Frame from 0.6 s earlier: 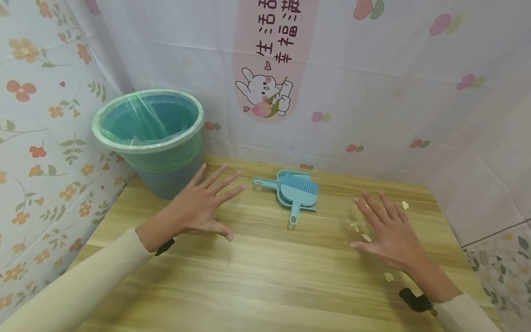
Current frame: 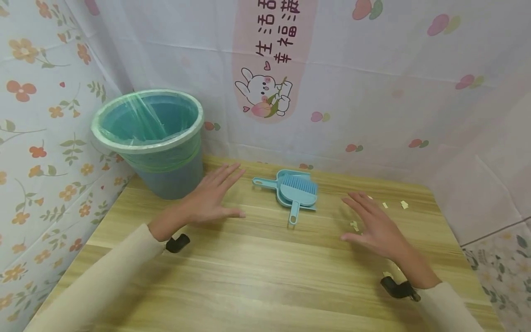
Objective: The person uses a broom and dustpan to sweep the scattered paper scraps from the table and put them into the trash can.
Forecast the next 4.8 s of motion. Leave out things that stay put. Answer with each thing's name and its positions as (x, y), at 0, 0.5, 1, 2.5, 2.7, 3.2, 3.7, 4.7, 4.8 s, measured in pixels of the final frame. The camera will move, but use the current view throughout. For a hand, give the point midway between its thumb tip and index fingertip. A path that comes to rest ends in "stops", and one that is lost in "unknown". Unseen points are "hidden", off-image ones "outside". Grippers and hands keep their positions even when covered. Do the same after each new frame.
light blue dustpan: (291, 188) (291, 188) (291, 188) (291, 187) (290, 188) (290, 189) (290, 197) (293, 225) (293, 227)
light blue hand brush: (297, 194) (297, 194) (296, 194) (296, 194) (296, 193) (296, 194) (295, 195) (316, 218) (318, 221)
left hand: (247, 191) (256, 176) (257, 175) (273, 183) (275, 186) (278, 191) (277, 197) (275, 223) (275, 226)
right hand: (344, 218) (313, 212) (301, 210) (294, 211) (294, 211) (293, 212) (298, 212) (323, 222) (326, 222)

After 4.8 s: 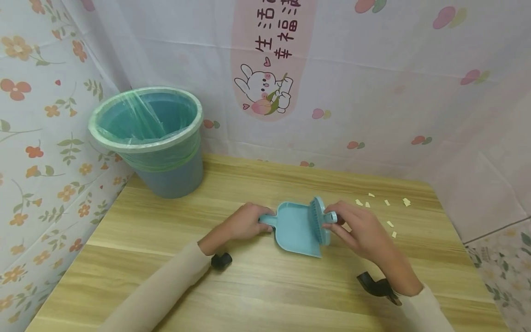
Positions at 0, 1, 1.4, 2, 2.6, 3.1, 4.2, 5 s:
light blue dustpan: (295, 227) (285, 236) stops
light blue hand brush: (320, 220) (332, 233) (329, 235) (328, 236) (329, 236) (329, 236) (333, 232) (400, 240)
left hand: (276, 225) (265, 236) stops
right hand: (327, 221) (340, 221) (338, 223) (336, 226) (335, 226) (335, 226) (341, 220) (415, 225)

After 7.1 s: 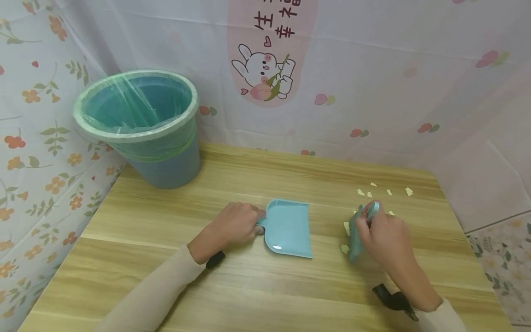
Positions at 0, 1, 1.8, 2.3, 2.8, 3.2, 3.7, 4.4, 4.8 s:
light blue hand brush: (358, 231) (361, 226) (349, 230) (348, 210) (346, 224) (347, 221) (350, 223) (322, 223) (306, 221)
small bunch of yellow paper scraps: (346, 238) (341, 237) (338, 230) (336, 227) (334, 228) (334, 229) (334, 229) (312, 228) (293, 228)
right hand: (373, 222) (368, 219) (367, 212) (355, 205) (352, 219) (350, 216) (356, 217) (329, 213) (314, 208)

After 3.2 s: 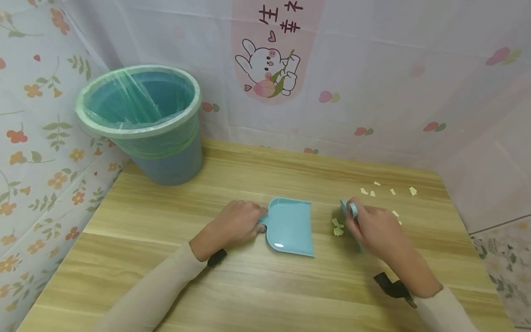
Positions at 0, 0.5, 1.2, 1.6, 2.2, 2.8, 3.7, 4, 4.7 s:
light blue dustpan: (287, 225) (286, 225) (287, 225) (288, 225) (288, 226) (290, 228) (281, 197) (276, 185) (255, 158)
light blue hand brush: (351, 220) (354, 222) (325, 222) (309, 219) (330, 215) (335, 219) stops
small bunch of yellow paper scraps: (338, 227) (338, 227) (315, 226) (296, 226) (295, 226) (297, 228) (290, 197) (285, 185) (264, 159)
left hand: (266, 223) (264, 224) (265, 223) (266, 223) (265, 223) (268, 225) (255, 201) (247, 190) (222, 164)
right hand: (354, 216) (360, 216) (332, 211) (318, 207) (341, 202) (348, 204) stops

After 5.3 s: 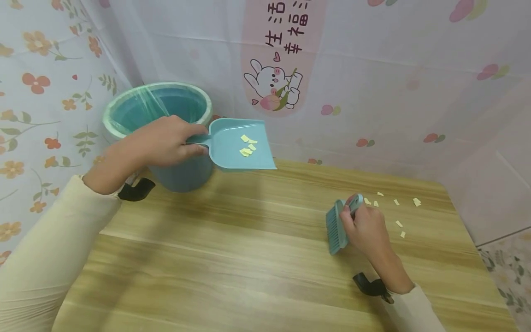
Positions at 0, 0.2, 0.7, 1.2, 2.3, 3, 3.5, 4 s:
light blue dustpan: (237, 144) (230, 137) (206, 120) (169, 104) (151, 107) (159, 111) (145, 102) (150, 92)
small bunch of yellow paper scraps: (248, 146) (241, 139) (219, 122) (184, 104) (168, 116) hidden hidden hidden
left hand: (211, 147) (202, 139) (175, 123) (135, 108) (118, 108) (128, 114) (109, 111) (117, 100)

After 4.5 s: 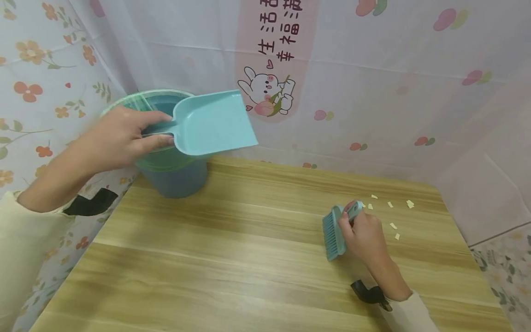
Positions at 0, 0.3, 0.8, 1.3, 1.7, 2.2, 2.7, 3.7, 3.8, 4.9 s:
light blue dustpan: (211, 124) (240, 152) (276, 200) (292, 224) (296, 230) stops
light blue hand brush: (335, 231) (335, 231) (336, 231) (338, 230) (338, 230) (338, 230) (339, 230) (409, 219) (413, 219) (374, 218)
left hand: (176, 135) (207, 160) (249, 204) (268, 227) (274, 231) stops
right hand: (350, 216) (350, 216) (350, 217) (352, 216) (352, 216) (353, 216) (353, 216) (430, 204) (433, 205) (384, 216)

